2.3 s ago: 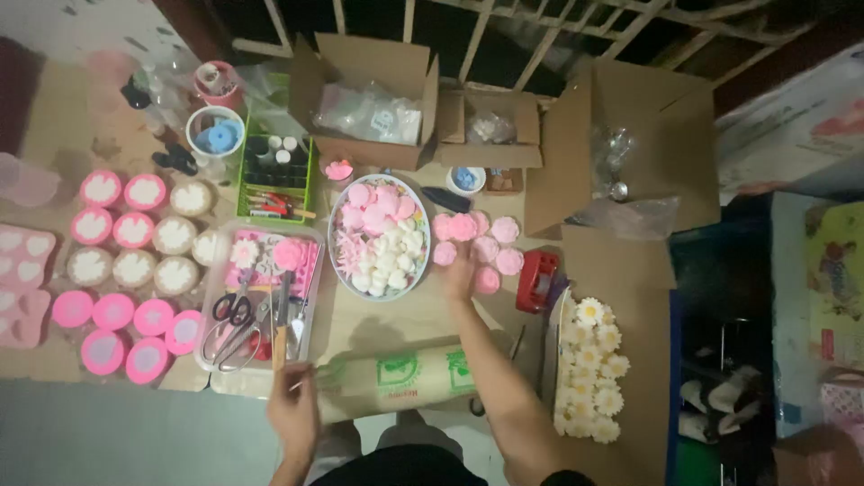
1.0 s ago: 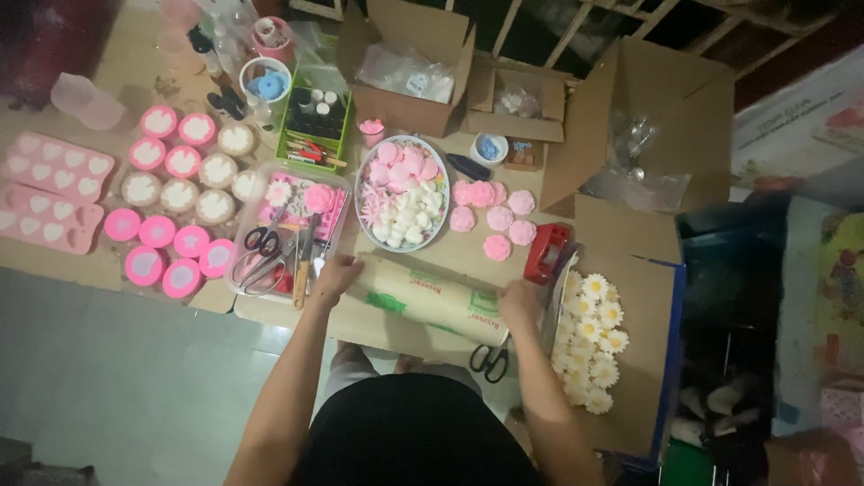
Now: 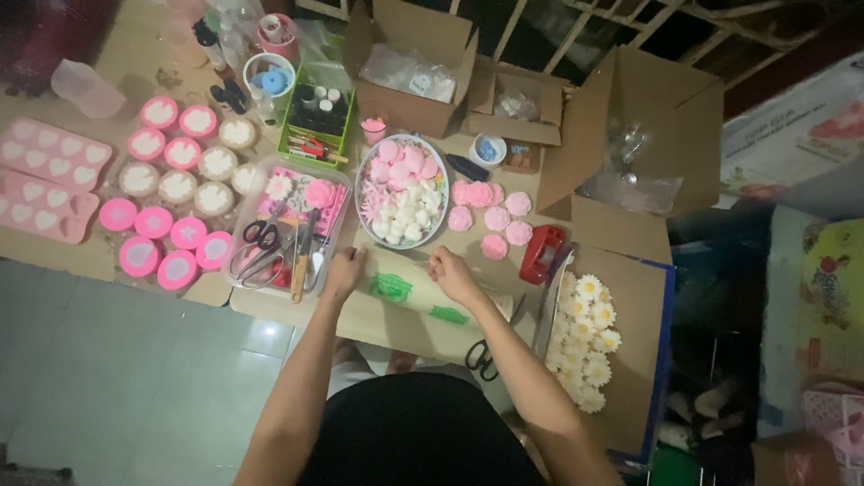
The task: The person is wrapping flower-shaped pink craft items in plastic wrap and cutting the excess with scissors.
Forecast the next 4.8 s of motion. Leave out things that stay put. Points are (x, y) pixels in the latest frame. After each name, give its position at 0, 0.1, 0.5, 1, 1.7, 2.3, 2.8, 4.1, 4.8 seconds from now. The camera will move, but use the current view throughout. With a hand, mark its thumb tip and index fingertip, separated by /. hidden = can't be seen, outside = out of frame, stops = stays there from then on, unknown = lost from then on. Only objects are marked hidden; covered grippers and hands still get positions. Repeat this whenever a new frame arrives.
pink flower-shaped craft piece: (479, 194) (479, 194) (479, 194) (479, 194) (479, 194) (479, 194) (479, 194) (476, 211) (450, 217)
left hand: (364, 248)/(359, 258) (365, 251)/(357, 264) (365, 257)/(352, 270) (375, 269)/(376, 265) (383, 271)/(387, 271) (395, 256)/(395, 258) (389, 238)/(412, 231) (387, 241)/(412, 228) (397, 233)/(420, 223)
right hand: (434, 262)/(435, 264) (436, 263)/(436, 264) (438, 269)/(438, 269) (441, 262)/(442, 265) (471, 266)/(474, 263) (486, 294)/(474, 296) (474, 203)/(486, 172) (487, 201)/(482, 208) (460, 212)/(454, 201)

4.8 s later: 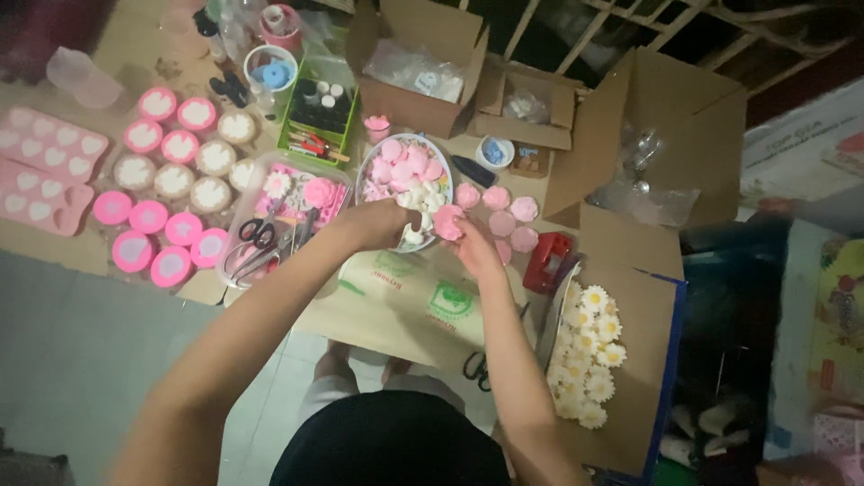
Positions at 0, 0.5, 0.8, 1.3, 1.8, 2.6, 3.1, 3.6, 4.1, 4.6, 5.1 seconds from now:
black-handled scissors: (481, 363) (481, 363) (481, 363) (481, 363) (481, 363) (481, 363) (481, 363) (500, 367) (434, 371) (431, 337) (459, 326)
pink flower-shaped craft piece: (450, 223) (400, 255) (397, 264) (402, 254) (397, 263) (402, 259) (410, 254) (410, 264) (411, 260) stops
left hand: (392, 239)/(416, 229) (389, 240)/(411, 228) (393, 233)/(410, 222) (400, 233)/(415, 220) (397, 222)/(408, 208) (396, 225)/(402, 221) (407, 255)/(413, 248) (406, 259)/(417, 263) (408, 252)/(419, 259) (405, 255)/(416, 256) (404, 263)/(418, 258)
right hand: (459, 219)/(454, 207) (406, 244)/(402, 239) (420, 230)/(395, 249) (423, 234)/(403, 241) (400, 275)/(394, 250) (404, 276)/(398, 255) (474, 288)/(479, 279) (483, 377)/(496, 383) (460, 374)/(415, 383) (436, 333)/(415, 358) (452, 349)/(479, 326)

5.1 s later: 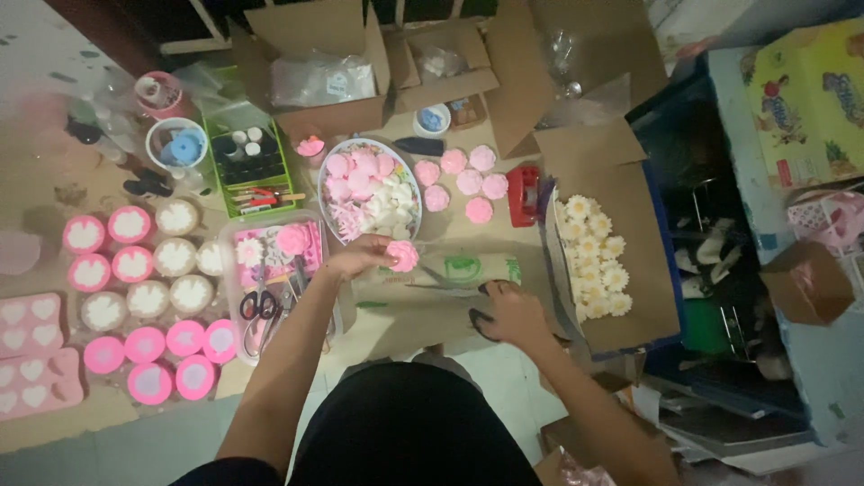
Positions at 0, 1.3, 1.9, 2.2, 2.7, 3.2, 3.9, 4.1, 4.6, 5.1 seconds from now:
black-handled scissors: (473, 296) (528, 307) (560, 340) stops
pink flower-shaped craft piece: (401, 255) (442, 207) (489, 220) (483, 227) (509, 250) (513, 246) (508, 236) (510, 260) (487, 220) (488, 230)
left hand: (397, 263)/(406, 252) (425, 204)/(436, 200) (466, 210)/(481, 209) (463, 217)/(482, 215) (497, 254)/(514, 246) (503, 257)/(515, 245) (498, 232)/(508, 228) (496, 241)/(505, 236) (476, 230)/(484, 209) (479, 246)/(476, 218)
right hand: (477, 318)/(489, 287) (523, 320)/(533, 326) (520, 256)/(510, 241) (511, 256)/(518, 258) (505, 246)/(508, 224) (518, 237)/(532, 225) (523, 207)/(528, 190) (522, 236)/(512, 222) (559, 208)/(557, 183) (522, 247)/(544, 232)

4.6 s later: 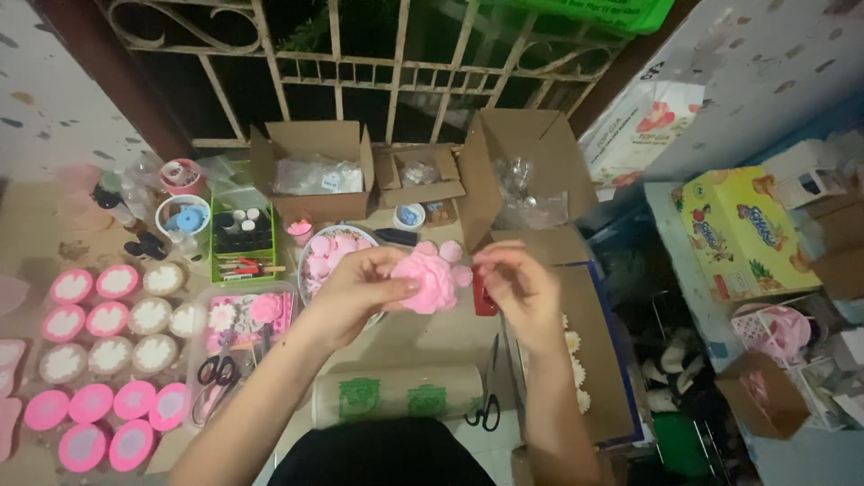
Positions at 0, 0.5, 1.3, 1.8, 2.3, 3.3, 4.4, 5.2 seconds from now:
pink flower-shaped craft piece: (424, 282) (423, 289) (429, 287) (432, 311) (433, 278) (397, 280) (392, 310) (413, 323)
left hand: (413, 288)/(423, 275) (414, 301)/(414, 279) (422, 310)/(427, 281) (422, 326)/(436, 297) (437, 287)/(433, 246) (345, 241)/(371, 248) (363, 275)/(389, 306) (397, 336)/(395, 333)
right hand: (481, 277)/(479, 258) (451, 306)/(468, 294) (428, 283)/(436, 272) (421, 314)/(417, 320) (444, 295)/(440, 288) (434, 263)/(441, 268) (410, 301)/(395, 292) (407, 344)/(404, 315)

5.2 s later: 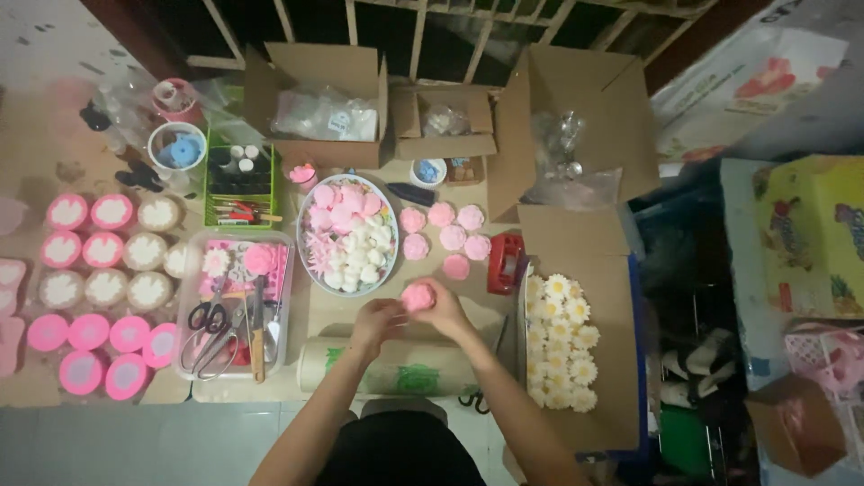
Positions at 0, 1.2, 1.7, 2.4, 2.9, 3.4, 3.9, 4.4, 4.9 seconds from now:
roll of plastic wrap with green print: (390, 369) (381, 361) (378, 329) (379, 340) (377, 347) (369, 341) (369, 349) (376, 338) (369, 344)
pink flower-shaped craft piece: (419, 297) (427, 269) stops
left hand: (400, 308)/(400, 302) (292, 359)/(290, 364) (301, 326)/(294, 328) (376, 312)/(377, 308) (378, 330)/(373, 325) (374, 328)/(375, 324) (374, 315)/(374, 310) (375, 316)/(370, 309) (373, 310)/(373, 305)
right hand: (409, 318)/(410, 287) (460, 322)/(474, 303) (451, 301)/(459, 291) (458, 320)/(468, 306) (459, 334)/(462, 320) (450, 330)/(445, 332) (458, 291)/(471, 278) (421, 292)/(438, 259) (442, 280)/(459, 261)

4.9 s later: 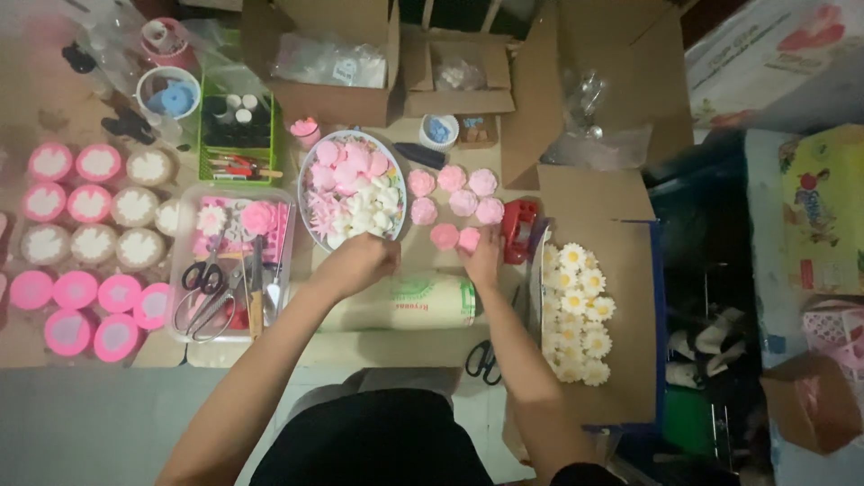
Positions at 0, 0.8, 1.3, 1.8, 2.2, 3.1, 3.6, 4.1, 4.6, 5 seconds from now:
black-handled scissors: (487, 354) (487, 354) (487, 354) (487, 354) (487, 354) (491, 344) (481, 394) (449, 327) (493, 342) (476, 328)
pink flower-shaped craft piece: (468, 239) (410, 262) (400, 285) (404, 283) (406, 285) (410, 277) (410, 268) stops
left hand: (390, 271)/(390, 266) (396, 285)/(394, 274) (389, 265)/(392, 257) (394, 249)/(397, 248) (394, 257)/(397, 259) (407, 273)/(409, 273) (405, 262)/(408, 261) (407, 262)/(403, 264) (408, 266)/(414, 264) (404, 265)/(417, 255)
right hand: (457, 246)/(476, 226) (412, 264)/(398, 246) (412, 251)/(389, 266) (409, 299)/(406, 246) (410, 299)/(400, 277) (483, 355)/(495, 357) (496, 396)/(469, 415) (455, 321)/(444, 350) (492, 339)/(482, 344) (479, 356)/(500, 318)

